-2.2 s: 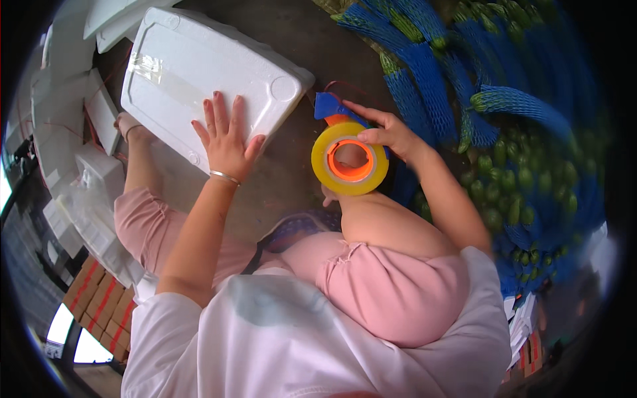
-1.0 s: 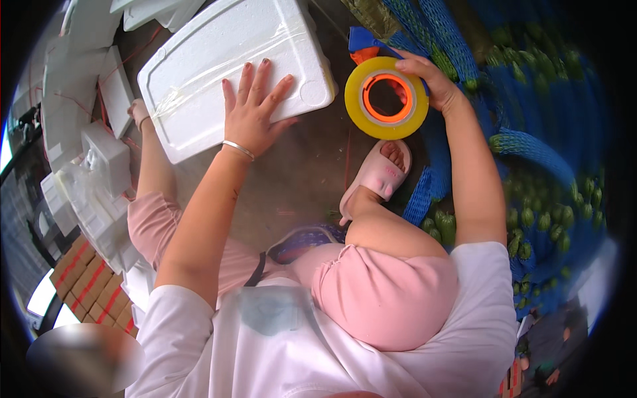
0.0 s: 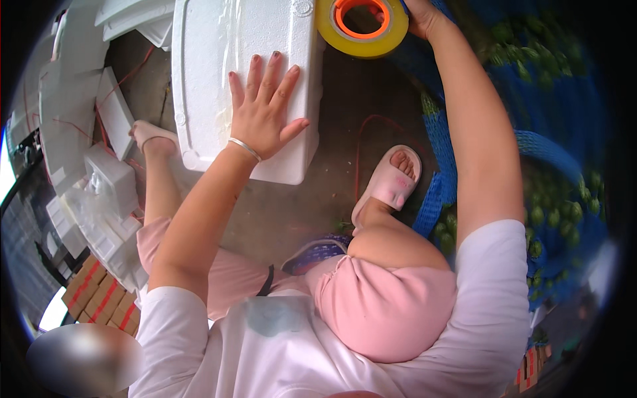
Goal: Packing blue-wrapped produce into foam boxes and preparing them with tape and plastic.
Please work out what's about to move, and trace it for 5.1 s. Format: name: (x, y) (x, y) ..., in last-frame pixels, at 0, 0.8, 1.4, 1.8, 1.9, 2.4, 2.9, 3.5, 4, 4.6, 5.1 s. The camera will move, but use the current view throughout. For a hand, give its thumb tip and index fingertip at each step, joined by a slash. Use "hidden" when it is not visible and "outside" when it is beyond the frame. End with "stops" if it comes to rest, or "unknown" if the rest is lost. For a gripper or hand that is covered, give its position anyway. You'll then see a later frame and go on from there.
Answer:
white foam box with taped lid: (247, 80) (250, 105) (247, 109) (242, 108) (239, 105) (232, 110) (257, 74) (284, 117) (266, 117) (282, 164) (303, 177)
blue and orange tape dispenser with yellow roll: (362, 20) (331, 191) (327, 221) (308, 211) (296, 205) (282, 222) (413, 175) (364, 46) (181, 51) (330, 351) (356, 313)
left hand: (310, 119)/(297, 66) (305, 106)/(293, 62) (306, 98)/(293, 47) (293, 108)/(280, 50) (290, 107)/(280, 51) (302, 96)/(287, 49) (268, 162)/(262, 125) (183, 121)/(193, 117) (206, 120)/(205, 109) (275, 190)/(253, 161) (315, 220)/(324, 198)
right hand: outside (340, 182)/(331, 149) (331, 215)/(317, 184) (298, 193)/(287, 179) (286, 193)/(278, 174) (272, 225)/(261, 200) (442, 188)/(437, 116) (402, 20)/(372, 15) outside/(157, 14) (353, 378)/(352, 374) (383, 322)/(344, 326)

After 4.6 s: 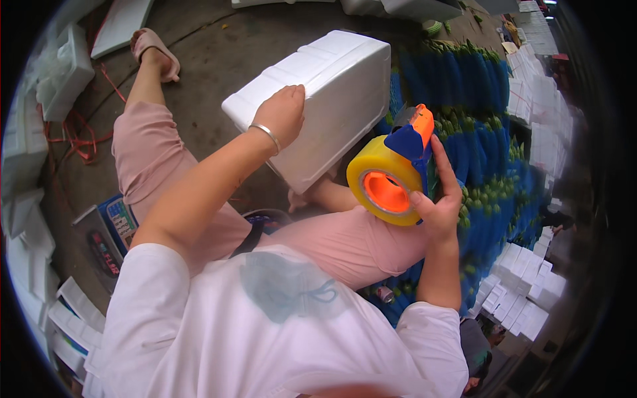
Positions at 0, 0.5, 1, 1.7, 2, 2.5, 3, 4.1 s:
white foam box with taped lid: (317, 104) (335, 112) (338, 104) (338, 104) (336, 131) (317, 82) (294, 79) (287, 11)
blue and orange tape dispenser with yellow roll: (393, 171) (394, 157) (380, 127) (396, 153) (385, 165) (344, 94) (337, 108) (307, 35)
left hand: (298, 120)/(301, 93) (341, 133)/(336, 132) (357, 90)/(358, 109) (291, 33)/(285, 40) (299, 94)/(294, 92) (294, 42)/(284, 32) (298, 129)/(284, 83) (247, 32)/outside
right hand: (411, 195)/(431, 136) (396, 185)/(405, 140) (387, 160)/(388, 110) (402, 183)/(404, 136) (390, 192)/(393, 151) (346, 100)/(351, 71) (337, 116)/(339, 88) (305, 47)/(310, 21)

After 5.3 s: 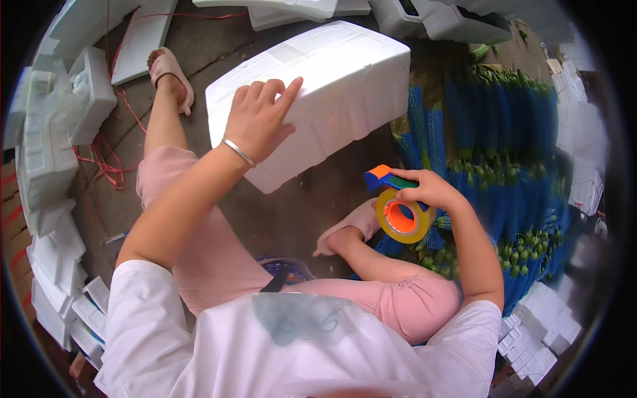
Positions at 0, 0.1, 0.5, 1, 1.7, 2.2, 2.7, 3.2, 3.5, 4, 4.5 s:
white foam box with taped lid: (311, 99) (311, 111) (290, 119) (278, 113) (285, 129) (293, 187) (284, 204) (249, 224) (249, 224) (299, 196) (296, 205)
blue and orange tape dispenser with yellow roll: (400, 205) (423, 211) (429, 222) (403, 156) (412, 103) (467, 193) (343, 231) (241, 203) (216, 179) (252, 154) (282, 154)
left hand: (287, 131)/(298, 80) (303, 165)/(323, 124) (197, 134)/(204, 104) (208, 103)/(195, 86) (236, 87)/(231, 80) (213, 180)/(217, 158) (223, 241)/(211, 213) (192, 182)/(212, 193) (188, 162)/(200, 174) (213, 160)/(221, 168) (209, 153)/(208, 157)
right hand: (400, 195)/(391, 170) (430, 210)/(422, 181) (448, 222)/(456, 182) (414, 152)/(432, 131) (412, 102)/(434, 77) (482, 211)/(517, 160) (375, 262)/(346, 220) (286, 218)/(223, 189) (259, 196)/(206, 167) (283, 163)/(249, 135) (331, 164)/(287, 132)

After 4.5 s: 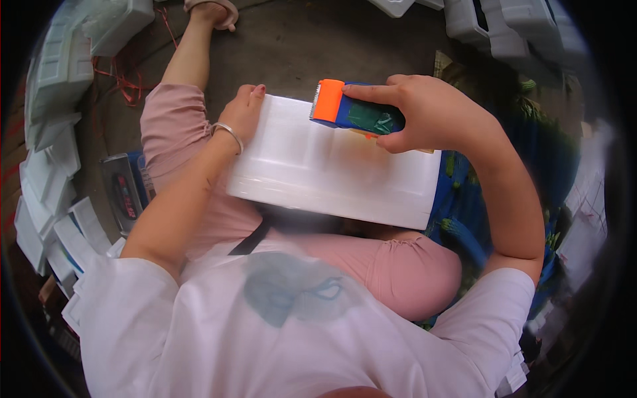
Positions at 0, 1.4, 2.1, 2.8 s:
white foam box with taped lid: (336, 164) (317, 157) (275, 153) (171, 110)
blue and orange tape dispenser with yellow roll: (354, 111) (436, 167) (376, 70) (212, 146)
left hand: (261, 86)/(254, 91) (220, 78)/(213, 94) (257, 78)/(261, 1) (239, 106)/(205, 53)
right hand: (399, 138)/(365, 92) (443, 187)/(442, 148) (358, 9)/(364, 14) (182, 154)/(225, 65)

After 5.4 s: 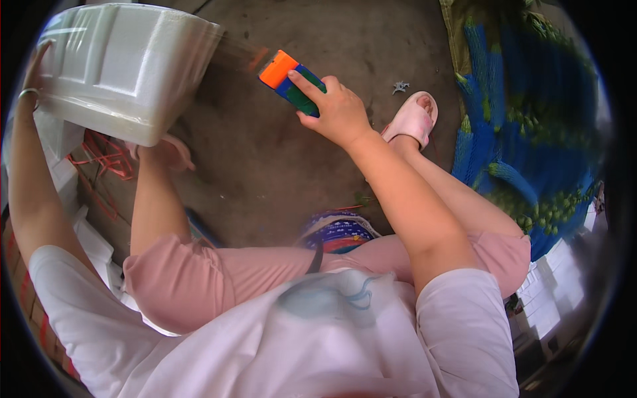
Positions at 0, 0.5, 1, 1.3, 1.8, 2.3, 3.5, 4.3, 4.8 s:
white foam box with taped lid: hidden (147, 73) (144, 75) (142, 77) (167, 83) (204, 127) (351, 44) (367, 74) (313, 55)
blue and orange tape dispenser with yellow roll: (293, 84) (259, 50) (268, 49) (259, 49) (338, 40) (529, 145) (594, 180) (489, 64) (468, 39)
right hand: (303, 112)/(289, 74) (271, 72)/(266, 46) (250, 45)/(258, 37) (247, 47)/(254, 41) (332, 43)/(317, 19) (559, 166)/(563, 89) (606, 222)/(606, 183) (517, 75)/(499, 60) (503, 39)/(472, 22)

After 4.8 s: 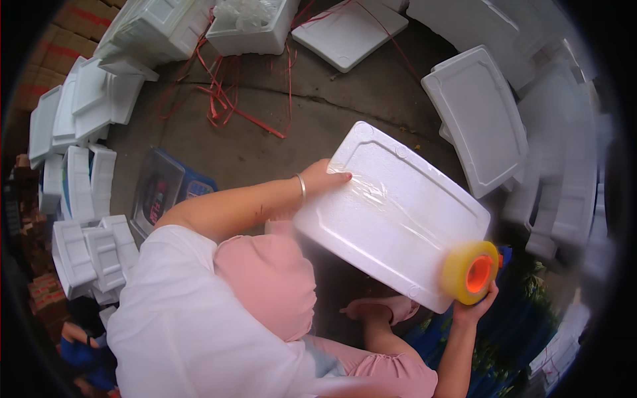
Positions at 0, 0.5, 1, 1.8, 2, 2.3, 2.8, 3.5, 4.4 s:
white foam box with taped lid: (393, 214) (298, 139) (292, 135) (294, 129) (294, 129) (294, 129) (294, 129) (294, 129) (289, 135)
blue and orange tape dispenser with yellow roll: (474, 271) (377, 160) (435, 252) hidden hidden hidden hidden hidden hidden
left hand: (350, 180)/(348, 175) (239, 117)/(240, 115) (238, 169)/(216, 148) (240, 235)/(239, 223) (236, 233)/(234, 222) (226, 227)/(225, 216) (212, 211)/(212, 201) (276, 196)/(279, 188) (220, 143)/(203, 131)
right hand: (492, 280)/(484, 263) (405, 167)/(394, 156) (438, 267)/(470, 224) (454, 321)/(467, 312) (452, 303)/(463, 294) (439, 299)/(446, 291) (431, 279)/(431, 272) (436, 326)/(428, 318) (429, 171)/(433, 162)

